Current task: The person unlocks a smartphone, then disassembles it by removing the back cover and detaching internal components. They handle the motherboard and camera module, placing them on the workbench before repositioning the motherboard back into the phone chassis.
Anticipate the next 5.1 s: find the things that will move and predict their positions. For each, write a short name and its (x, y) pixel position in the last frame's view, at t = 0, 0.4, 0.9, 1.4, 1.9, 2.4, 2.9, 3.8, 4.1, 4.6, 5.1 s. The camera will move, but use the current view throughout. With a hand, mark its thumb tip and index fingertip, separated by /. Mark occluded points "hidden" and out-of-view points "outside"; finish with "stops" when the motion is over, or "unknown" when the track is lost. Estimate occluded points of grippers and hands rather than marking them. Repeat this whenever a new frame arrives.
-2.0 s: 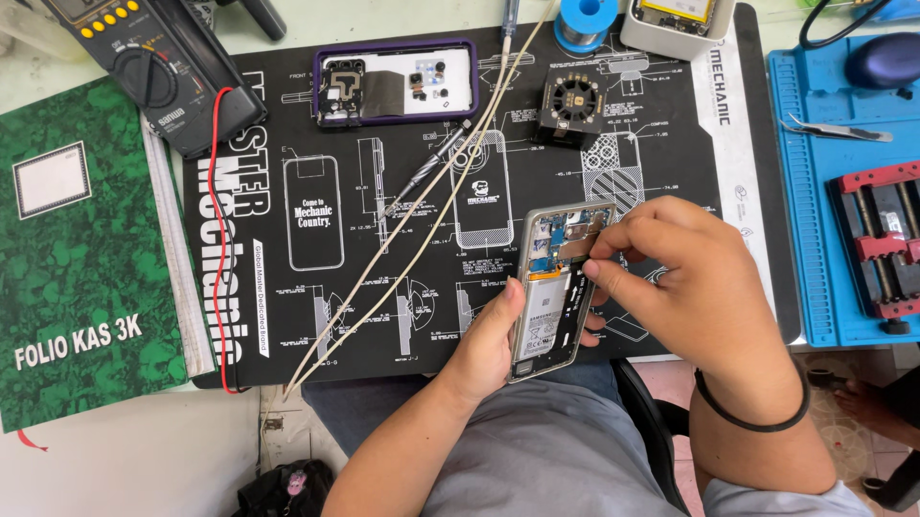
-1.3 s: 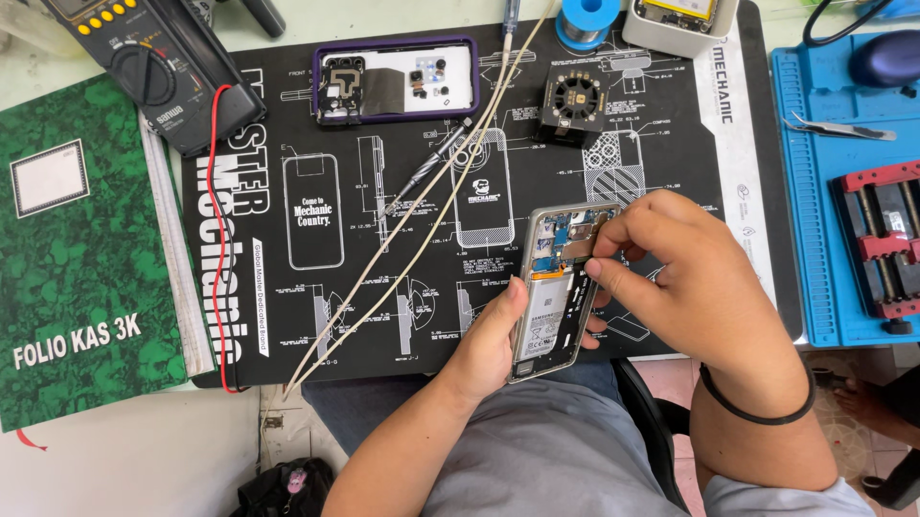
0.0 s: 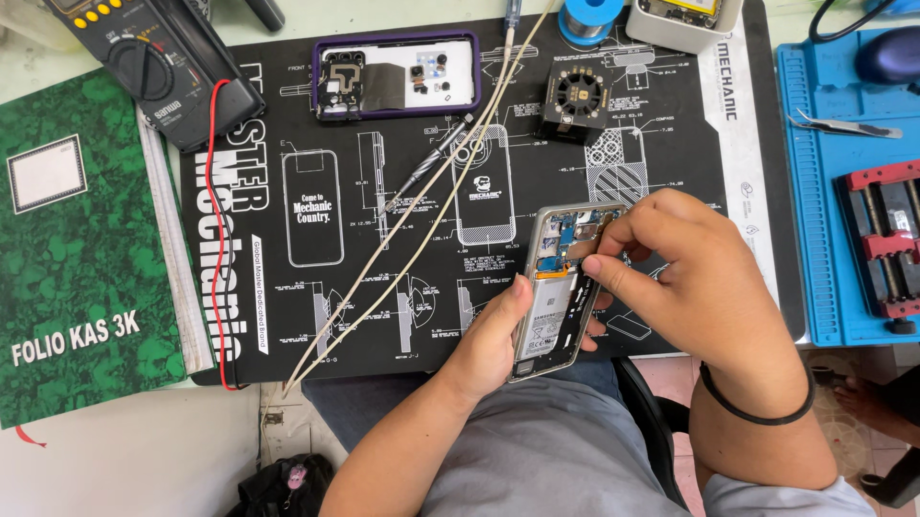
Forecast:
blue phone motherboard: (572, 241) (573, 241) (571, 240) (572, 240) (578, 246) (572, 240) (551, 244) (550, 248) (553, 250) stops
left hand: (516, 272)/(587, 276) (517, 273)/(588, 277) (510, 274)/(584, 278) (512, 274)/(581, 276) (524, 279)/(589, 281) (509, 268)/(592, 273) (546, 321)/(577, 289) (569, 336)/(583, 284) (576, 332)/(586, 286) stops
right hand: (589, 270)/(609, 253) (591, 268)/(607, 252) (593, 278)/(597, 259) (583, 281)/(588, 263) (590, 283)/(599, 259) (611, 313)/(623, 283) (599, 404)/(592, 361) (619, 276)/(610, 243) (636, 270)/(611, 244) (691, 229)/(619, 236) (667, 248)/(628, 244)

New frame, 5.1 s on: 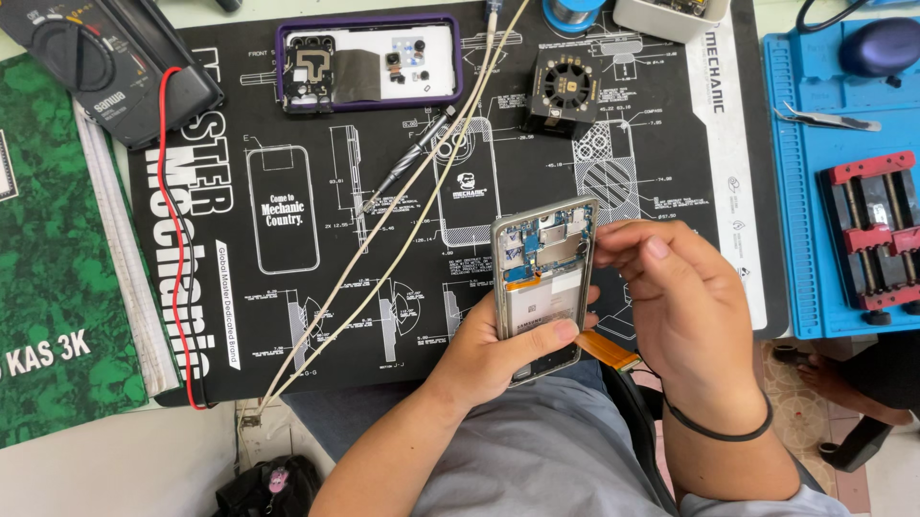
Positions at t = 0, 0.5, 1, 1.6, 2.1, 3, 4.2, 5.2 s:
open smartphone chassis: (545, 290) (545, 289) (545, 287) (548, 287) (557, 288) (551, 290) (501, 274) (466, 285)
blue phone motherboard: (545, 243) (548, 241) (547, 239) (550, 234) (554, 236) hidden (665, 161) (599, 178)
left hand: (565, 328)/(575, 277) (566, 325)/(576, 272) (566, 319)/(578, 270) (567, 316)/(578, 277) (570, 315)/(583, 281) (564, 296)/(577, 276) (505, 270)/(503, 259) unknown
right hand: (655, 244)/(615, 240) (652, 236)/(606, 236) (664, 216)/(613, 226) (575, 256)/(574, 220) (587, 268)/(558, 244) (589, 263)/(556, 239) (699, 165)/(715, 132) (631, 148)/(631, 124)

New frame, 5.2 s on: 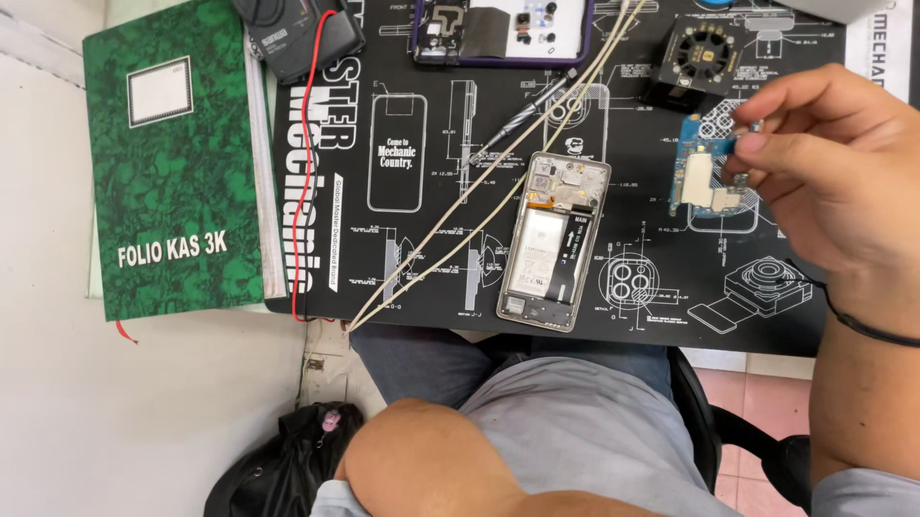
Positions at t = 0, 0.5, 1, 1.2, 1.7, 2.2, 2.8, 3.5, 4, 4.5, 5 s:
blue phone motherboard: (709, 167) (693, 169) (682, 168) (644, 179) (506, 157) (497, 173) (524, 177) (572, 199) (592, 214) (611, 219) (618, 234)
silver-backed camera module: (523, 23) (523, 23) (523, 23) (523, 23) (523, 23) (555, 57) (595, 101) (635, 187) (626, 217) (647, 205) (650, 200)
right hand: (753, 137)/(759, 110) (736, 139)/(739, 114) (731, 145)/(741, 117) (693, 171)/(704, 130) (554, 26)/(552, 11) (534, 38)/(545, 17) (618, 102)/(600, 89) (644, 204)/(647, 183) (644, 234)/(649, 215) (641, 238)/(641, 185) (647, 251)/(644, 219)

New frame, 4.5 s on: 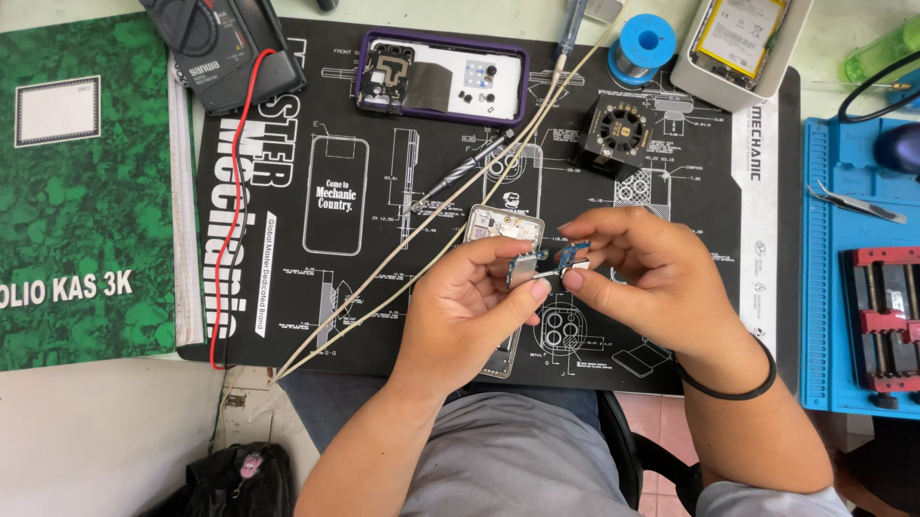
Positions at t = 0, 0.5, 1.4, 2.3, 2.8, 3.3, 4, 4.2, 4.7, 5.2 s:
blue phone motherboard: (546, 264) (553, 278) (550, 260) (545, 265) (486, 256) (489, 256) (488, 254) (498, 255) (509, 260) (525, 263)
silver-backed camera module: (579, 258) (582, 255) (586, 247) (573, 250) (516, 253) (519, 255) (514, 251) (527, 253) (541, 262) (555, 268)
small black camera module: (490, 70) (490, 70) (490, 70) (490, 70) hidden hidden (515, 94) (551, 172) (562, 243) (570, 248)
left hand: (536, 291)/(533, 247) (541, 303)/(544, 260) (538, 288)/(515, 258) (532, 291)/(503, 271) (480, 276)/(456, 240) (484, 277)/(463, 238) (482, 276)/(460, 237) (491, 275)/(469, 238) (501, 282)/(482, 240) (514, 286)/(500, 245)
right hand: (574, 283)/(573, 234) (579, 295)/(576, 265) (577, 279)/(573, 243) (572, 278)/(558, 236) (510, 78)/(493, 65) (505, 81)/(505, 69) (523, 83)/(517, 74) (575, 169)/(556, 153) (579, 248)/(574, 229) (590, 261)/(592, 240)

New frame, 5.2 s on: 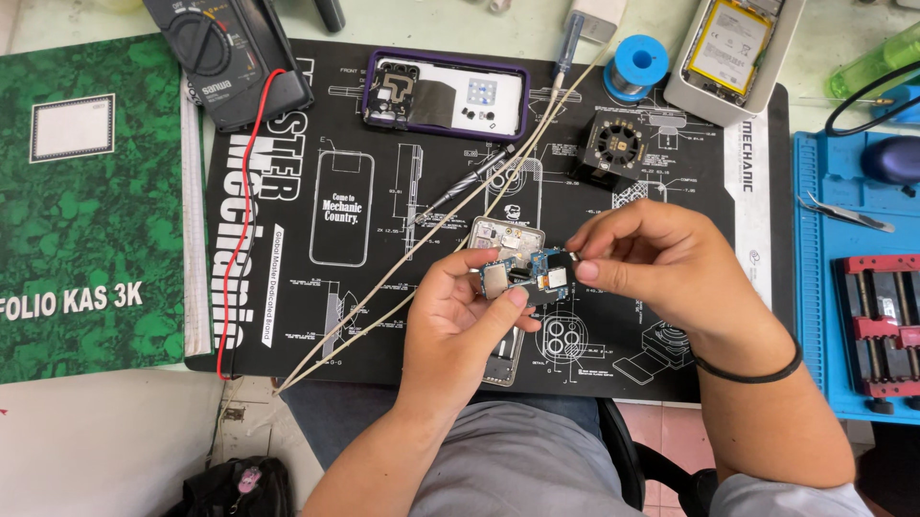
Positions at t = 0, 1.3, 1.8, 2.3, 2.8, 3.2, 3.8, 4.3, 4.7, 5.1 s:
blue phone motherboard: (526, 273) (532, 279) (544, 288) (545, 289) (548, 291) (541, 282) (525, 282) (527, 271) (536, 264) (547, 275)
silver-backed camera module: (556, 277) (558, 282) (563, 302) (564, 303) (566, 308) (559, 300) (556, 278) (553, 261) (551, 248) (556, 257)
left hand: (515, 295)/(501, 255) (527, 303)/(515, 256) (536, 313)/(532, 256) (538, 314)/(535, 258) (539, 315)/(538, 260) (528, 304)/(528, 251) (510, 303)/(515, 260) (502, 300)/(500, 285) (531, 310)/(535, 300) (541, 335)/(541, 278)
right hand: (589, 271)/(591, 250) (568, 280)/(561, 244) (577, 299)/(561, 260) (575, 296)/(558, 270) (576, 300)/(564, 286) (569, 296)/(562, 280) (552, 295)/(552, 285) (550, 277)/(543, 244) (555, 279)/(552, 215) (558, 280)/(549, 228)

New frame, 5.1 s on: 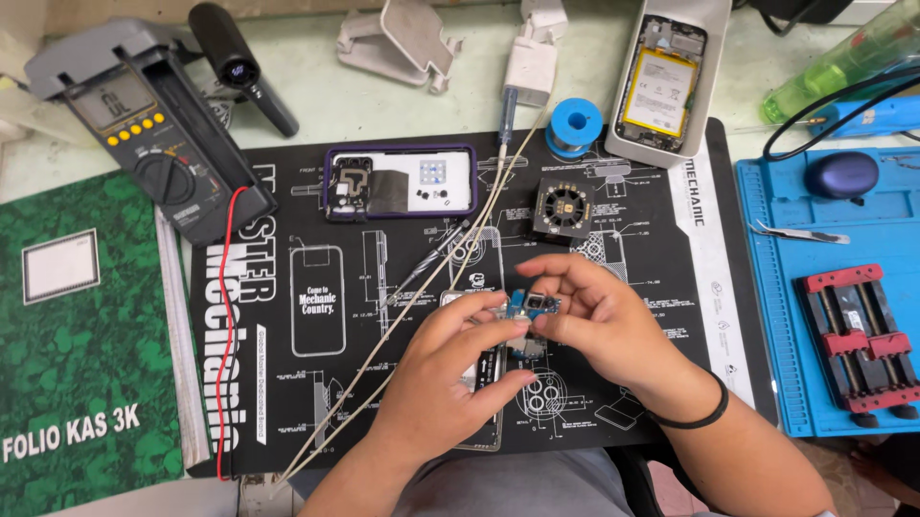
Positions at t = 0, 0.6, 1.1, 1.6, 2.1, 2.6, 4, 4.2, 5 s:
blue phone motherboard: (529, 322) (505, 319) (499, 298) (511, 282) (519, 273) (519, 271) (451, 280) (459, 291) (496, 311)
silver-backed camera module: (535, 303) (500, 293) (490, 279) (499, 264) (502, 251) (503, 253) (477, 266) (482, 271) (519, 305)
small black camera module: (551, 303) (516, 291) (503, 272) hidden hidden hidden (465, 257) hidden hidden
tiny black camera module: (443, 194) (443, 194) (443, 194) (443, 194) hidden hidden hidden hidden (542, 304)
left hand: (529, 384)/(520, 329) (510, 363)/(490, 294) (520, 361)/(477, 276) (435, 195)/(431, 170) (447, 189)/(459, 171) (463, 222)/(452, 184) (451, 310)/(439, 275) (459, 314)/(452, 293) (488, 337)/(477, 284)
right hand: (542, 323)/(526, 272) (517, 325)/(501, 284) (525, 321)/(513, 291) (534, 302)/(527, 279) (533, 293)/(530, 268) (540, 292)/(538, 261) (453, 179)/(448, 167) (469, 176)/(464, 159) (562, 306)/(553, 279)

